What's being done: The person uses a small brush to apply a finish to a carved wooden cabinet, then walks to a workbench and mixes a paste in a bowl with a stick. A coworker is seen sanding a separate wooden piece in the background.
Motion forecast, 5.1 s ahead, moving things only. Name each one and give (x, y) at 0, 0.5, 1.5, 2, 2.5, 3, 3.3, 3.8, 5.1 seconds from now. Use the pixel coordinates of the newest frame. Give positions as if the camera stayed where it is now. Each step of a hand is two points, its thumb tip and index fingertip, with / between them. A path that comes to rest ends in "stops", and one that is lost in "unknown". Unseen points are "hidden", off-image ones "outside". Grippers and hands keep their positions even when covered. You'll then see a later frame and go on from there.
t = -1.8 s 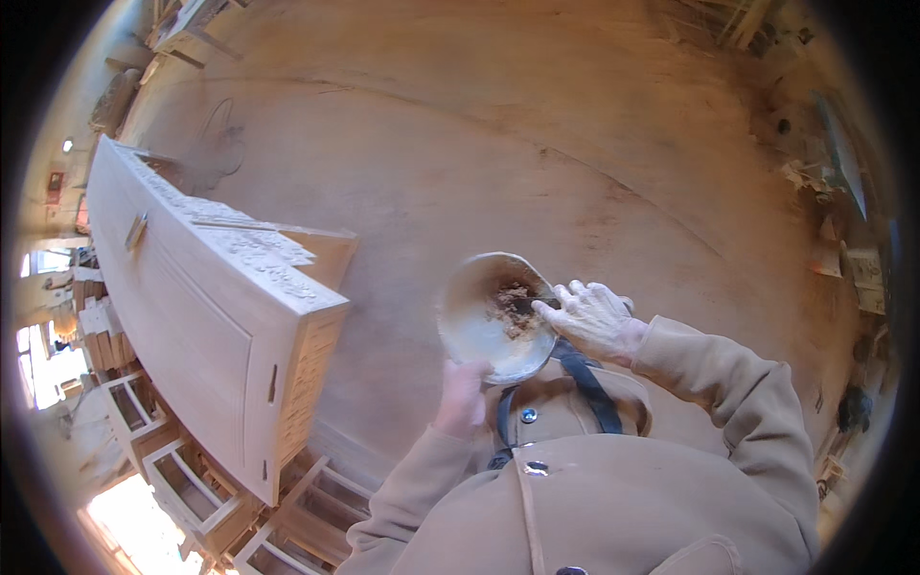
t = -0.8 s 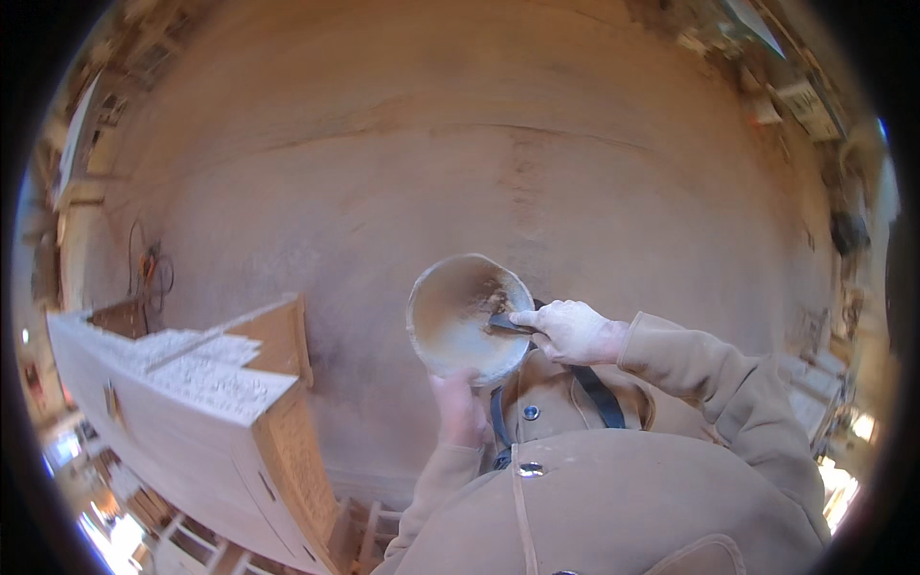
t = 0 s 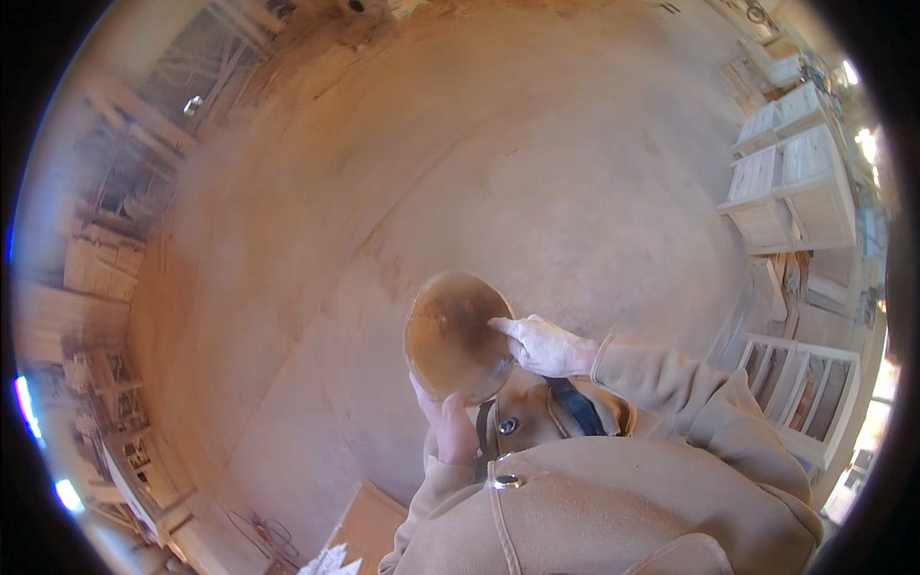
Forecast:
round bowl of brown paste: (460, 338) (486, 293) (568, 214) (639, 156) (682, 138) (704, 112) (704, 108) (719, 64) (713, 7)
small metal putty knife: (499, 326) (551, 275) (602, 230) (679, 175) (725, 134) (743, 109) (746, 89) (747, 57) (728, 1)
left hand: (460, 391)/(434, 359) (477, 348)/(453, 318) (538, 227)/(546, 206) (625, 166)/(624, 166) (669, 137)/(667, 140) (693, 110)/(693, 107) (693, 105)/(695, 108) (721, 65)/(714, 65) (714, 7)/(711, 9)
right hand: (514, 345)/(495, 325) (563, 283)/(544, 271) (602, 240)/(592, 226) (677, 190)/(674, 183) (725, 145)/(723, 137) (745, 117)/(743, 114) (749, 95)/(748, 96) (751, 62)/(749, 64) (732, 4)/(729, 5)

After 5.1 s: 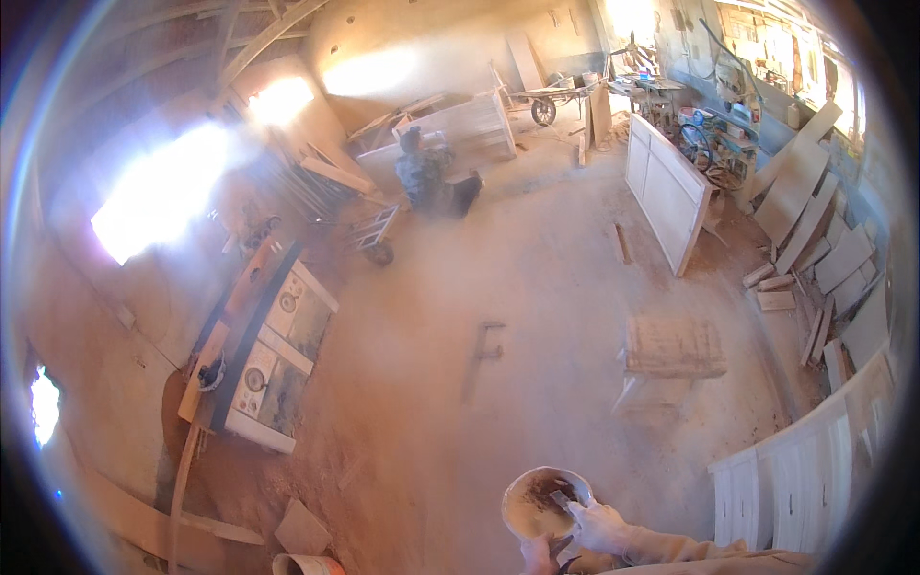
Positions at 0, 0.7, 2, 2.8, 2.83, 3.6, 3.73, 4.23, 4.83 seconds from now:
round bowl of brown paste: (546, 505) (532, 394) (540, 253) (526, 198) (526, 200) (537, 169) (539, 167) (533, 138) (525, 139)
small metal putty knife: (563, 502) (539, 369) (542, 215) (519, 174) (519, 174) (534, 142) (536, 141) (527, 122) (517, 121)
left hand: (548, 534)/(548, 527) (531, 416)/(532, 414) (539, 263)/(541, 264) (525, 202)/(530, 205) (525, 203)/(530, 207) (534, 173)/(537, 174) (536, 170)/(539, 171) (531, 141)/(534, 141) (524, 141)/(525, 142)
right hand: (575, 528)/(572, 512) (537, 391)/(541, 380) (541, 226)/(543, 219) (516, 181)/(512, 179) (516, 181)/(512, 179) (531, 146)/(528, 145) (533, 145)/(530, 144) (526, 126)/(524, 126) (518, 123)/(515, 123)

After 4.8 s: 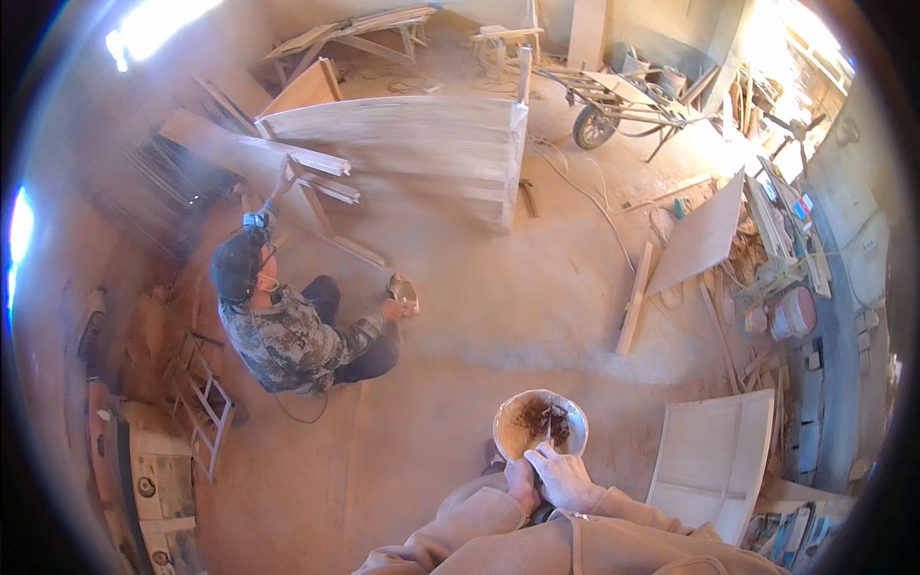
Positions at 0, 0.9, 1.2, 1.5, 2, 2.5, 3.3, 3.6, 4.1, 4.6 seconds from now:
round bowl of brown paste: (540, 428) (575, 404) (574, 406) (567, 412) (564, 421) (558, 429) (533, 438) (530, 440) (534, 435) (529, 442)
small metal putty knife: (548, 437) (581, 411) (579, 414) (573, 421) (568, 433) (561, 446) (534, 456) stops
left hand: (531, 454)/(534, 445) (579, 430)/(576, 426) (580, 439)/(580, 428) (570, 435)/(569, 430) (566, 456)/(563, 448) (557, 464)/(557, 460) (535, 471)/(536, 461) (534, 476)/(535, 466) (527, 466)/(530, 458) (543, 489)/(540, 481)
right hand: (541, 476)/(535, 462) (574, 452)/(566, 434) (573, 457)/(566, 439) (568, 462)/(560, 447) (564, 473)/(554, 460) (556, 484)/(545, 470) (534, 497)/(523, 485) stops

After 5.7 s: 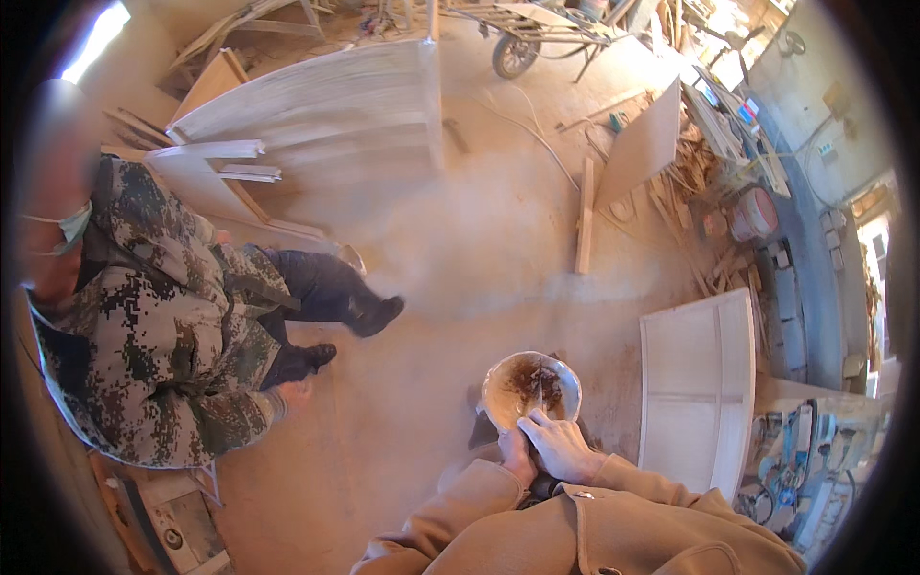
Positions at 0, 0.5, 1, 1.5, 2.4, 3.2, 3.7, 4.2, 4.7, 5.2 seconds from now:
round bowl of brown paste: (530, 392) (534, 419) (515, 497) (549, 486) (564, 456) (591, 491) (591, 500) (591, 515) (591, 531) (586, 520)
small metal putty knife: (539, 401) (551, 439) (531, 526) (576, 525) (581, 468) hidden hidden hidden hidden hidden
left hand: (531, 421)/(535, 414) (531, 453)/(539, 445) (497, 513)/(508, 509) (530, 499)/(534, 497) (566, 451)/(565, 450) (596, 494)/(593, 492) (582, 507)/(580, 504) (578, 518)/(575, 515) (575, 533)/(572, 530) (571, 525)/(570, 523)
right hand: (536, 447)/(529, 432) (545, 476)/(538, 467) (511, 545)/(507, 534) (546, 552)/(550, 537) (551, 472)/(561, 462) (590, 503)/(577, 500) (593, 530)/(585, 521) (589, 540)/(585, 532) outside/(599, 569) outside/(595, 571)

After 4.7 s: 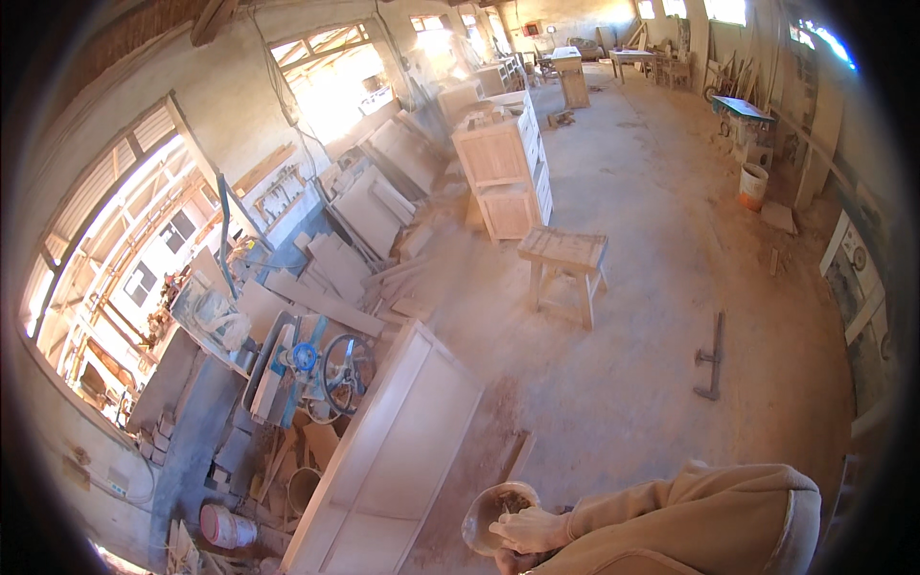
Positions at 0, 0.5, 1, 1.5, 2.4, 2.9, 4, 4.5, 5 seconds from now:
round bowl of brown paste: (502, 519) (501, 531) (508, 533) outside outside outside outside outside hidden
small metal putty knife: hidden hidden (506, 541) outside outside outside outside hidden hidden
left hand: (517, 532)/(519, 526) (517, 540)/(517, 533) (532, 526)/(530, 524) (506, 574)/(501, 565) outside outside outside outside outside
right hand: (508, 538)/(505, 538) (517, 543)/(510, 542) (524, 532)/(512, 533) outside outside outside outside outside unknown

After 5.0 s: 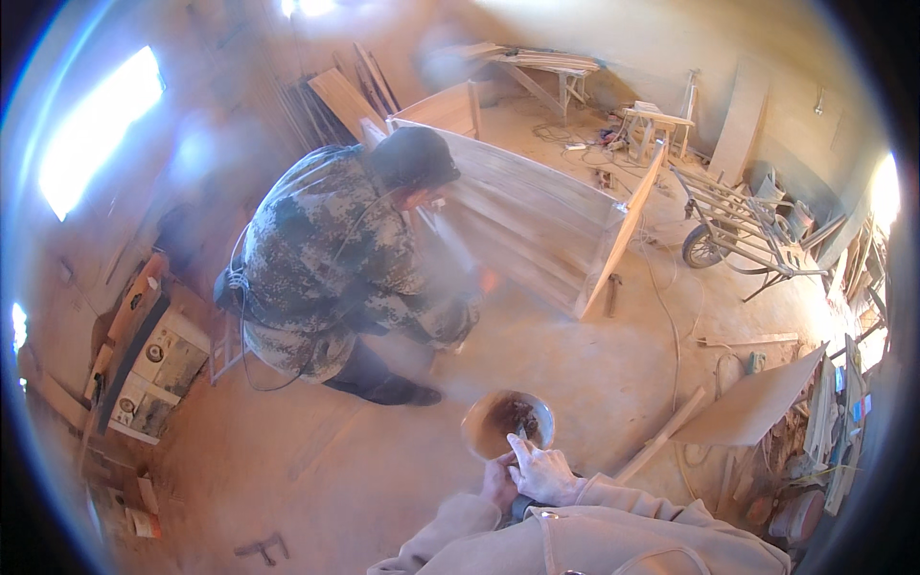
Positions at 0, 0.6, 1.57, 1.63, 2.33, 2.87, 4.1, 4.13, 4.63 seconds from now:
round bowl of brown paste: (507, 428) (494, 455) (509, 452) (509, 451) (520, 445) (514, 452) (506, 452) (506, 452) (497, 449)
small metal putty knife: (520, 434) (510, 459) (524, 459) (524, 459) (536, 453) (528, 457) stops
left hand: (514, 454)/(529, 449) (511, 479)/(520, 473) (514, 474)/(529, 469) (513, 474)/(529, 470) (522, 472)/(535, 469) (518, 480)/(531, 476) (511, 482)/(525, 479) (510, 481)/(525, 477) (495, 473)/(511, 469)
right hand: (513, 471)/(514, 437) (510, 491)/(505, 466) (518, 491)/(517, 463) (518, 491)/(517, 463) (526, 483)/(528, 467) (519, 490)/(523, 477) (516, 492)/(516, 480) stops

